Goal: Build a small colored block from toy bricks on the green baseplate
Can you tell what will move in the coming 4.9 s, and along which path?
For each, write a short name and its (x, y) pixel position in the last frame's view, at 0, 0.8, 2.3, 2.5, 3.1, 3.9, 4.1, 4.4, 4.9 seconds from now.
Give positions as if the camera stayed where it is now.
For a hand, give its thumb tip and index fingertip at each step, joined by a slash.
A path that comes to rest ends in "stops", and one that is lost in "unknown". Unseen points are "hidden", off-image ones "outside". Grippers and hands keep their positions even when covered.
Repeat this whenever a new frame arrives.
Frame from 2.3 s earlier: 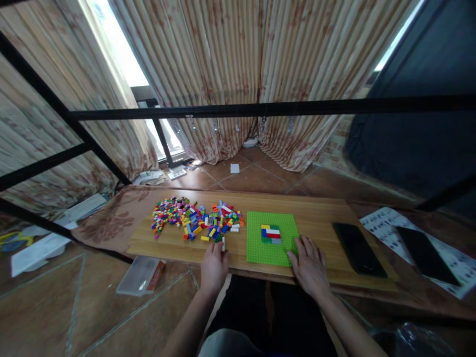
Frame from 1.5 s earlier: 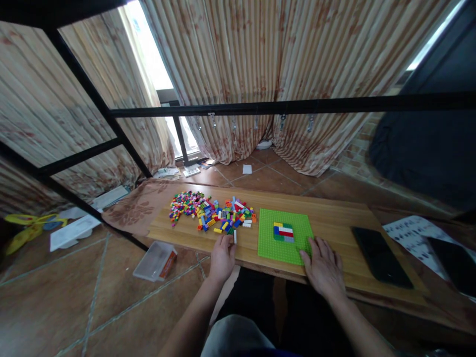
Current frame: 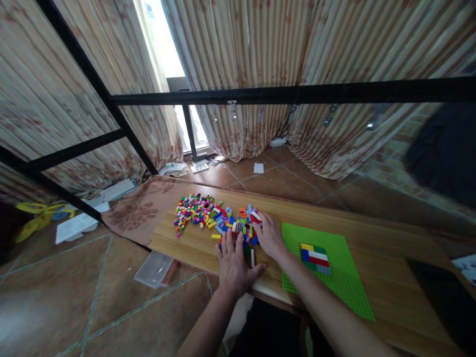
small orange and yellow brick piece: hidden hidden hidden hidden hidden (276, 272) (277, 283) (288, 296) outside
small green brick piece: hidden hidden hidden hidden hidden (270, 272) (272, 282) (280, 299) hidden
small yellow brick: hidden hidden hidden hidden hidden hidden hidden (274, 294) outside
left hand: (262, 265)/(242, 234) (251, 243)/(240, 224) (224, 237)/(224, 227) (224, 237)/(225, 228) (229, 239)/(226, 229) (280, 279)/(278, 273) (283, 289)/(279, 285) (287, 303)/(281, 297) (315, 346)/outside
right hand: (255, 222)/(256, 213) (251, 204)/(250, 199) (260, 220)/(255, 216) (267, 224)/(261, 220) (260, 251)/(260, 245) (279, 279)/(274, 267) (281, 288)/(276, 277) (296, 306)/(289, 292) outside/(306, 341)

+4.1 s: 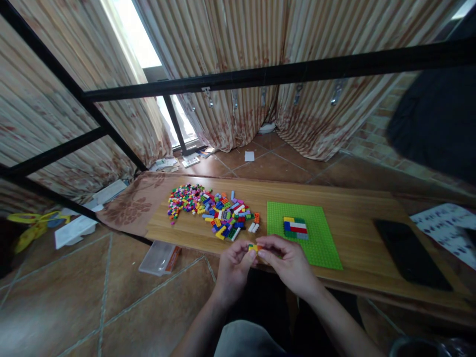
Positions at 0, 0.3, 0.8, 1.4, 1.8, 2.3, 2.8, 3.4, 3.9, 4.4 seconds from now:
small orange and yellow brick piece: (256, 248) (264, 256) (283, 296) (298, 330) (296, 330) (295, 331) (291, 322) (296, 325) (299, 321) (301, 326)
small green brick piece: (251, 248) (258, 259) hidden hidden hidden hidden (266, 327) (273, 330) (272, 326) (277, 312)
small yellow brick: hidden (253, 256) (270, 311) hidden hidden hidden hidden hidden hidden (272, 314)
left hand: (259, 251)/(258, 249) (262, 261)/(260, 259) (281, 286)/(281, 307) (297, 322)/(292, 339) (296, 324)/(292, 342) (296, 326)/(292, 344) (291, 320)/(285, 338) (294, 324)/(294, 342) (298, 329)/(297, 333) (287, 324)/(284, 300)
right hand: (259, 251)/(255, 244) (269, 262)/(266, 253) (287, 302)/(275, 284) (297, 341)/(291, 326) (299, 339)/(294, 331) (297, 340)/(294, 330) (307, 319)/(293, 301) (302, 316)/(292, 314) (302, 306)/(294, 315) unknown

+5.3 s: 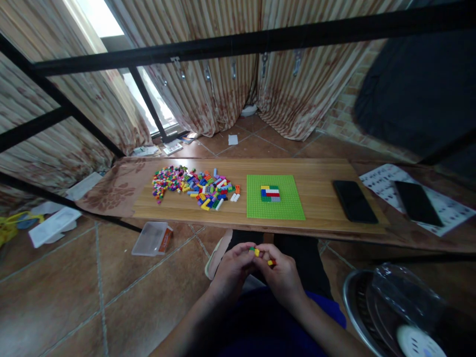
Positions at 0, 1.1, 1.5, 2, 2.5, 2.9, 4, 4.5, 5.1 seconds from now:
small yellow brick: (257, 252) (263, 249) (265, 256) (249, 221) (239, 199) (233, 185) (237, 179) stops
left hand: (256, 252)/(255, 246) (251, 250)/(253, 251) (258, 256)/(259, 248) (253, 246)/(253, 232) (208, 208)/(207, 200) (206, 203)/(202, 196) (215, 205)/(210, 193) (222, 208)/(217, 195) (200, 202)/(196, 193)
right hand: (255, 257)/(254, 253) (262, 255)/(260, 251) (268, 241)/(260, 252) (248, 228)/(240, 242) (233, 184)/(230, 187) (228, 179)/(228, 182) (237, 187)/(233, 185) (233, 198)/(228, 194) (244, 212)/(240, 211)

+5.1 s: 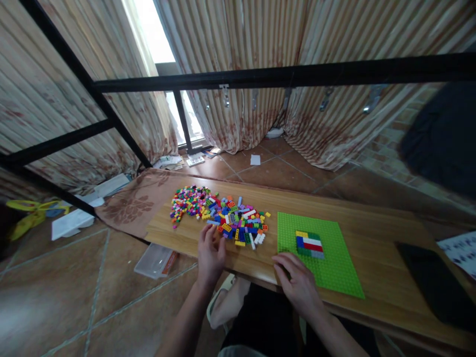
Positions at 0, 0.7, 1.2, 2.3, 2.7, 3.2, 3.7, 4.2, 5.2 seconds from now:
blue toy brick: hidden hidden hidden (245, 224) (289, 260) (297, 280) (283, 288) (279, 271) (259, 225)
light purple brick piece: hidden hidden hidden (240, 221) (280, 258) (290, 276) (272, 300) hidden hidden
left hand: (223, 238)/(219, 226) (212, 231)/(217, 227) (211, 212)/(213, 205) (247, 229)/(245, 221) (285, 269)/(286, 255) (298, 289)/(293, 277) (281, 287)/(279, 291) (249, 219)/(252, 219) (222, 206)/(227, 201)
right hand: (277, 266)/(270, 261) (271, 258)/(266, 257) (270, 259)/(265, 257) (272, 250)/(269, 240) (287, 269)/(282, 252) (295, 288)/(289, 273) (282, 296)/(277, 285) (278, 266)/(277, 259) (258, 228)/(257, 222)

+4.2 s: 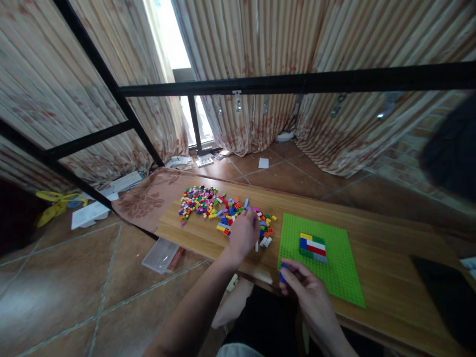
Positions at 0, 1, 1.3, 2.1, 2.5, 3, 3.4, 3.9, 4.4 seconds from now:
blue toy brick: (283, 274) (264, 227) (265, 228) (264, 229) (268, 234) (270, 237) (273, 241) (266, 242) (260, 241)
left hand: (255, 221)/(258, 221) (228, 206)/(233, 202) (228, 209)/(234, 201) (230, 226)/(234, 215) (232, 218)/(236, 211) (239, 220)/(241, 212) (232, 216)/(233, 209) (228, 227)/(233, 216) (230, 222)/(226, 211)
right hand: (282, 268)/(281, 262) (263, 230)/(263, 225) (264, 230)/(263, 225) (262, 232)/(262, 225) (265, 236)/(266, 230) (268, 240)/(267, 234) (271, 244)/(270, 237) (266, 245)/(264, 237) (262, 244)/(258, 234)

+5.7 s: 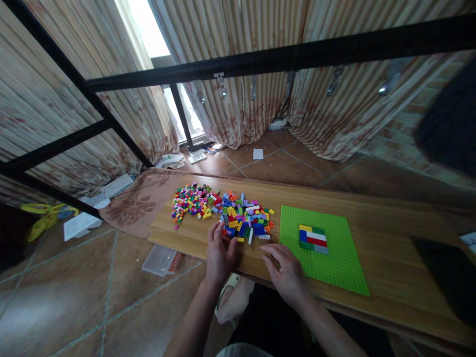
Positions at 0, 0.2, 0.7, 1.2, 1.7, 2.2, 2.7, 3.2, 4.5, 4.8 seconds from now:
blue toy brick: (259, 231) (259, 231) (259, 231) (261, 235) (337, 247) (345, 246) (348, 252) (329, 230) (323, 227) (325, 228)
left hand: (234, 237)/(226, 223) (232, 237)/(226, 225) (236, 242)/(234, 229) (236, 241)/(234, 230) (277, 252)/(279, 238) (301, 250)/(303, 235) (299, 248)/(302, 236) (301, 250)/(303, 237) stops
right hand: (267, 256)/(259, 251) (281, 262)/(273, 257) (274, 248)/(268, 238) (264, 240)/(261, 236) (345, 256)/(335, 247) (351, 245)/(345, 240) (353, 260)/(338, 243) (328, 237)/(322, 226) (321, 238)/(316, 227) (323, 240)/(317, 225)

